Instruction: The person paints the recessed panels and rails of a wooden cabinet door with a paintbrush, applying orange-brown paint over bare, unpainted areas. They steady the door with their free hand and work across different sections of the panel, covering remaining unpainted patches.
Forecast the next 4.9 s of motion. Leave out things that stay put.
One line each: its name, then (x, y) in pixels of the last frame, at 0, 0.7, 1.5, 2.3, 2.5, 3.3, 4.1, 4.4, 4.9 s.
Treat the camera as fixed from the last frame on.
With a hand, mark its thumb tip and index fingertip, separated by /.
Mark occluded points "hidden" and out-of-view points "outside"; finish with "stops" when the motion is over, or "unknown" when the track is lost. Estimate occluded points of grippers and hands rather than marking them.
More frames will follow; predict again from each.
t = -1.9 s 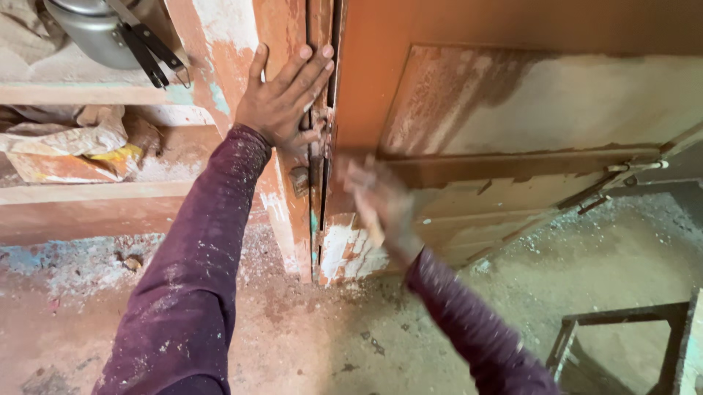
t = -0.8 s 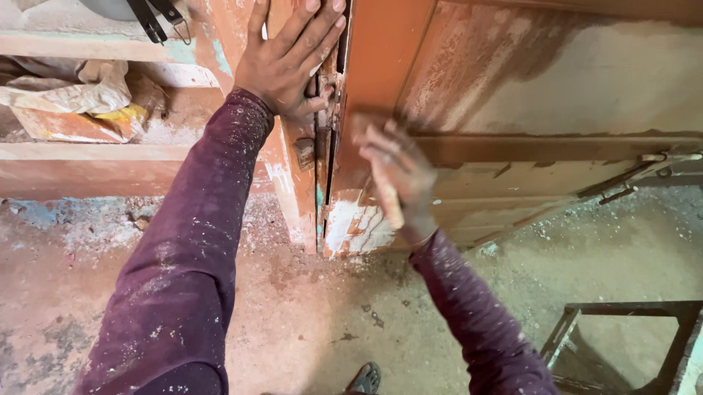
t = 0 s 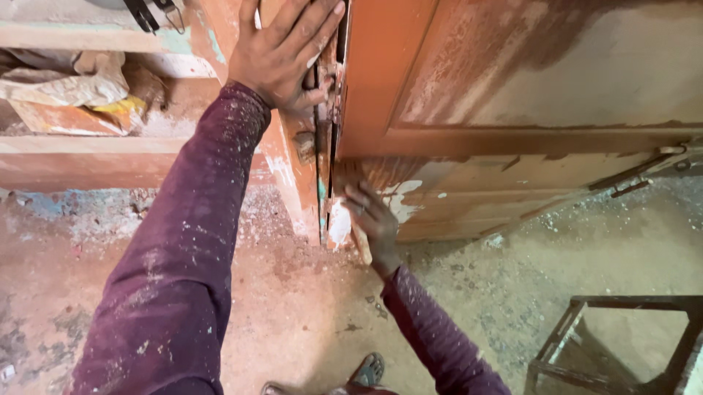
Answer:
wide wooden-handled paintbrush: (355, 208) (377, 140) (382, 262) (371, 282) (359, 289) (352, 254) (341, 238) (327, 252) (331, 258)
left hand: (324, 88)/(335, 5) (320, 102)/(327, 10) (328, 86)/(332, 1) (345, 277)/(356, 282) (343, 284)/(359, 285) (327, 212)/(322, 214) (289, 196)/(284, 208) (281, 203)/(278, 213) (300, 218)/(302, 224)
right hand: (344, 191)/(335, 183) (360, 137)/(350, 130) (381, 249)/(385, 239) (363, 296)/(381, 277) (343, 315)/(362, 297) (347, 256)/(343, 262) (337, 236)/(333, 236) (323, 236)/(323, 243) (331, 251)/(324, 257)

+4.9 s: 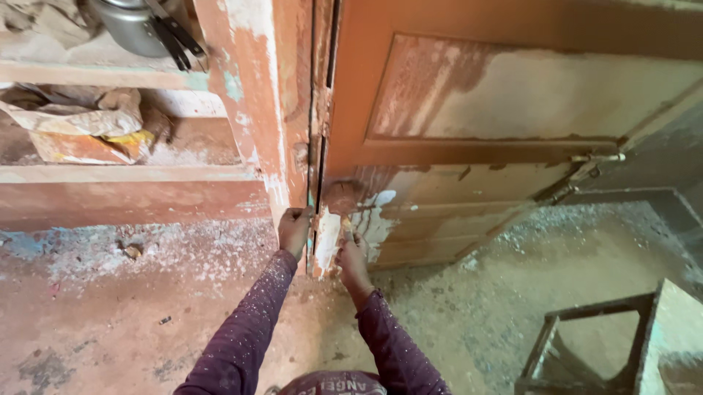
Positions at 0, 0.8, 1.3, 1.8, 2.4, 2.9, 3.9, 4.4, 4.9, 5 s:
wide wooden-handled paintbrush: (343, 214) (399, 220) (428, 217) (438, 181) (443, 101) (443, 91) (448, 95) (445, 84) stops
left hand: (318, 188)/(318, 197) (400, 222)/(415, 224) (430, 226)/(431, 226) (382, 134)/(378, 128) (372, 82)/outside (379, 80)/outside (380, 101)/(399, 8) (359, 75)/(400, 17) (363, 99)/(391, 35) (362, 93)/(387, 37)
right hand: (343, 209)/(338, 213) (393, 247)/(407, 219) (425, 219)/(443, 201) (433, 180)/(439, 167) (439, 107)/(441, 92) (439, 94)/(439, 85) (442, 98)/(448, 82) (438, 84)/(443, 64) (442, 92)/(453, 73) (437, 90)/(451, 68)

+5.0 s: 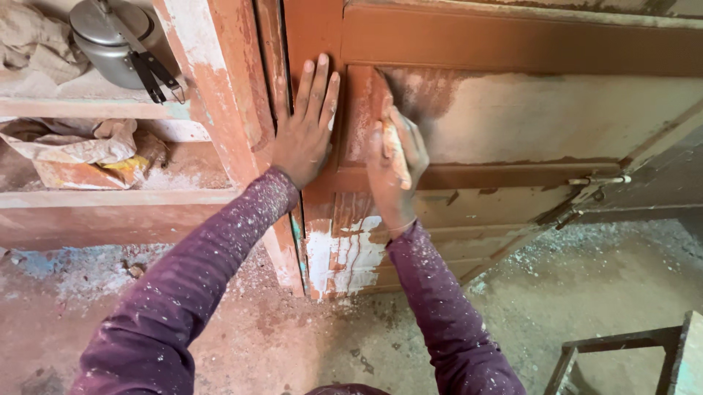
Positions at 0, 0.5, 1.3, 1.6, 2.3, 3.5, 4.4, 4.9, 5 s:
wide wooden-handled paintbrush: (387, 121) (408, 116) (385, 123) (376, 119) (401, 118) (368, 119) (432, 114) (414, 121) (440, 117)
left hand: (315, 125)/(332, 69) (326, 163)/(318, 96) (320, 170)/(322, 111) (324, 180)/(316, 114) (355, 168)/(344, 109) (344, 147)/(328, 95) (348, 163)/(331, 110) (367, 169)/(348, 116) (372, 171)/(354, 117)
right hand: (381, 123)/(390, 101) (397, 113)/(407, 92) (375, 115)/(387, 92) (365, 109)/(374, 96) (392, 119)/(401, 102) (362, 116)/(370, 96) (424, 110)/(433, 93) (405, 111)/(416, 90) (427, 109)/(439, 92)

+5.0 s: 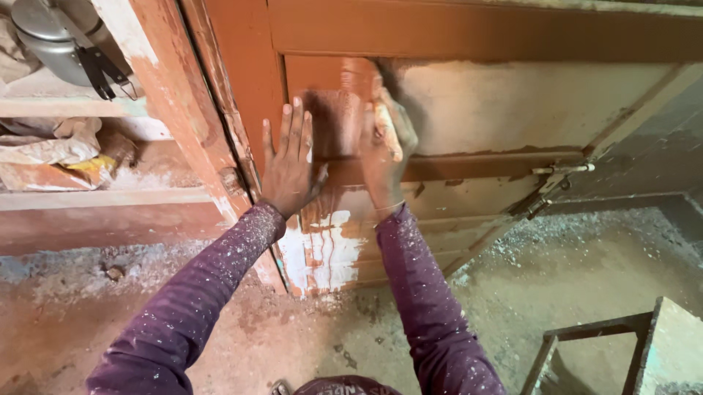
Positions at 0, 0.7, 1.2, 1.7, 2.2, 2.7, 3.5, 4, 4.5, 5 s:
wide wooden-handled paintbrush: (379, 106) (351, 108) (312, 115) (319, 112) (332, 111) (380, 108) (373, 111) (400, 106) (354, 107) (302, 106)
left hand: (328, 164)/(305, 110) (310, 158)/(276, 110) (313, 167)/(286, 115) (311, 170)/(291, 117) (312, 171)/(293, 119) (329, 169)/(308, 120) (339, 176)/(311, 126) (329, 149)/(312, 92) (323, 150)/(305, 96) (302, 165)/(286, 113)
right hand: (367, 99)/(374, 80) (340, 103)/(347, 79) (306, 109)/(313, 93) (310, 105)/(317, 87) (322, 106)/(328, 86) (373, 109)/(381, 90) (363, 106)/(377, 80) (391, 107)/(398, 91) (347, 94)/(353, 86) (293, 101)/(300, 81)

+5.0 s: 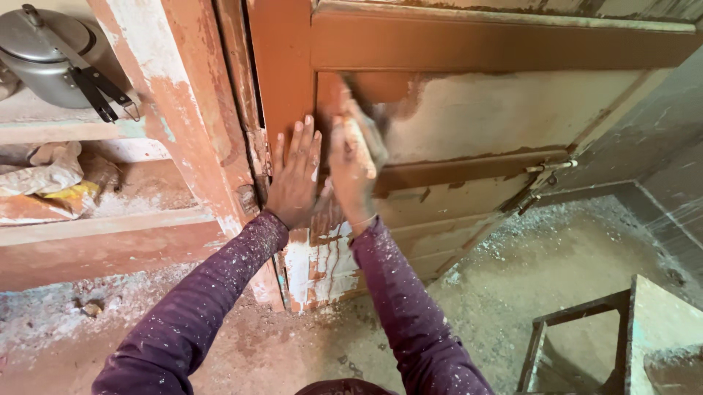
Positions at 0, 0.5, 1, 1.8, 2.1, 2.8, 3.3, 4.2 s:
wide wooden-handled paintbrush: (348, 121) (428, 121) (434, 115) (422, 125) (356, 130) (365, 125) (443, 121) (453, 120)
left hand: (331, 178)/(315, 128) (332, 183)/(318, 138) (349, 162)/(338, 112) (375, 170)/(354, 121) (363, 178)/(343, 139) (358, 180)/(341, 132) (363, 180)/(352, 130) (382, 183)/(368, 136)
right hand: (339, 116)/(347, 96) (420, 114)/(433, 98) (425, 113)/(430, 103) (409, 117)/(416, 95) (341, 118)/(347, 95) (356, 121)/(357, 115) (436, 112)/(448, 97) (446, 117)/(461, 96)

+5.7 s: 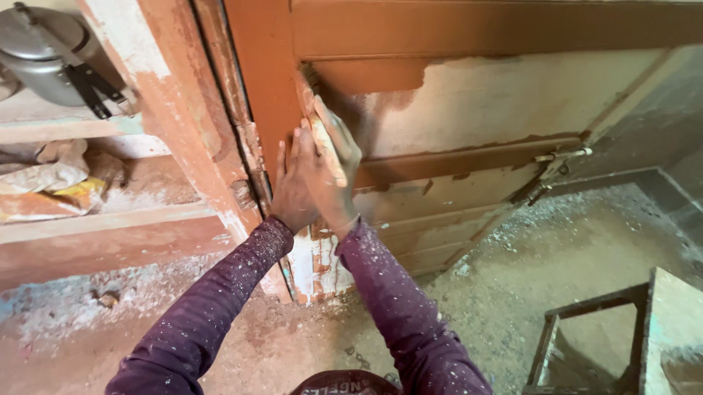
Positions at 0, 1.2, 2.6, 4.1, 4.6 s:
wide wooden-handled paintbrush: (317, 125) (376, 118) (329, 128) (392, 120) (431, 114)
left hand: (341, 181)/(326, 133) (367, 191)/(356, 145) (336, 188)/(323, 142) (361, 189)/(337, 144) (353, 182)/(330, 138)
right hand: (303, 121)/(315, 91) (368, 126)/(372, 103) (318, 122)/(319, 108) (382, 125)/(383, 101) (425, 112)/(418, 101)

